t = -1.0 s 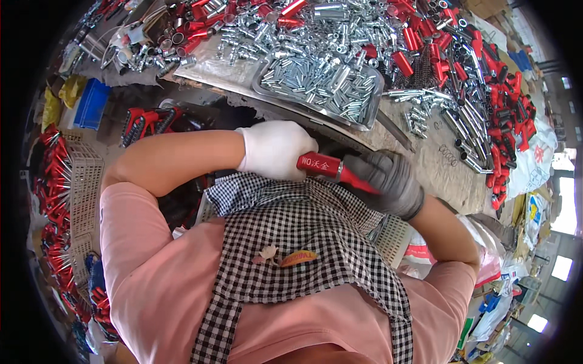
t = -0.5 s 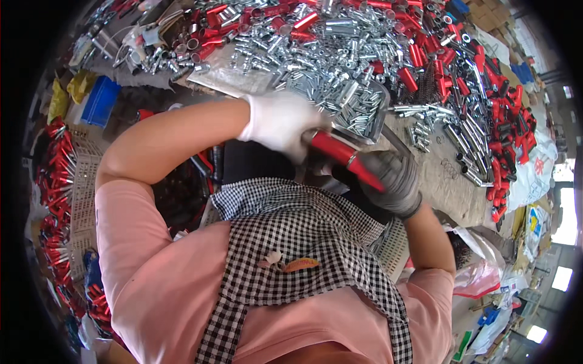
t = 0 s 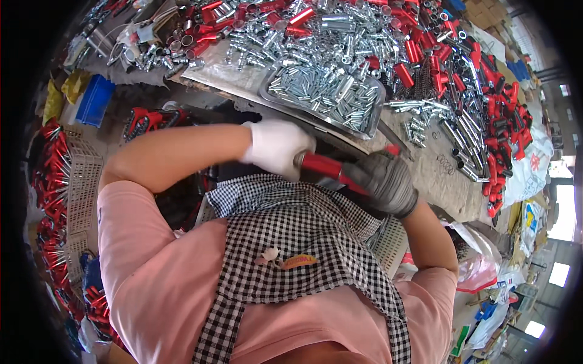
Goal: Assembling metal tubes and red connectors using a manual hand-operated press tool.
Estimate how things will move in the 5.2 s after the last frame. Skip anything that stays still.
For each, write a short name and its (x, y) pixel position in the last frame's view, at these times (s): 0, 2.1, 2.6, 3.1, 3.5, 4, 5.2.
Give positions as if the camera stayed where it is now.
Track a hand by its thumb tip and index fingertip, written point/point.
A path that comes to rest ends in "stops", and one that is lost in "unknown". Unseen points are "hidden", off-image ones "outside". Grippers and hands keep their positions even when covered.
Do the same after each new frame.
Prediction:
red-handled press tool with steel barrel: (326, 167) (298, 118) (293, 140) (287, 173) (298, 156) (280, 151) (255, 139)
slim silver metal insert: hidden hidden hidden hidden (321, 148) (298, 141) (274, 126)
left hand: (298, 166)/(296, 159) (262, 56)/(270, 61) (325, 112)/(306, 120) (309, 178)/(315, 177) (315, 166)/(325, 143) (296, 170)/(314, 130) (272, 148)/(274, 133)
right hand: (343, 188)/(339, 164) (314, 163)/(323, 130) (289, 186)/(298, 142) (407, 127)/(412, 120) (326, 153)/(320, 142) (302, 145)/(294, 131) outside

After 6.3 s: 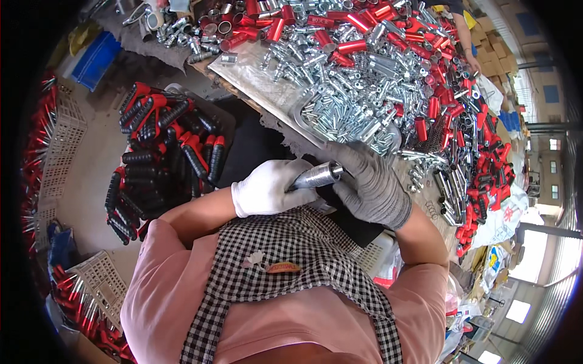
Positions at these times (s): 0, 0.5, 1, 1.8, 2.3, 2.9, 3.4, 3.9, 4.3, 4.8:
red-handled press tool with steel barrel: (297, 183) (301, 194) (301, 194) (299, 191) (305, 203) (279, 213) (287, 203) (339, 200) (325, 208) (325, 209)
slim silver metal insert: (337, 169) (340, 187) (343, 188) (330, 187) (322, 203) (313, 205) (329, 177) (278, 152) hidden hidden
wide silver metal sleeve: (322, 175) (327, 189) (325, 190) (317, 187) (312, 202) (307, 203) (319, 179) (289, 161) hidden hidden
left hand: (311, 199)/(309, 179) (314, 207)/(314, 186) (316, 211)/(315, 190) (304, 202)/(301, 183) (267, 210)/(242, 177) (303, 193)/(322, 171) (302, 189)/(311, 180) (314, 171)/(328, 180) (322, 198)/(326, 201) (324, 199)/(329, 200)
right hand: (330, 191)/(328, 141) (336, 191)/(340, 144) (339, 202)/(341, 159) (305, 208)/(318, 181) (284, 217)/(286, 202) (293, 230)/(290, 208) (304, 193)/(310, 169) (364, 225)/(348, 213) (325, 215)/(321, 211) (323, 206)/(319, 204)

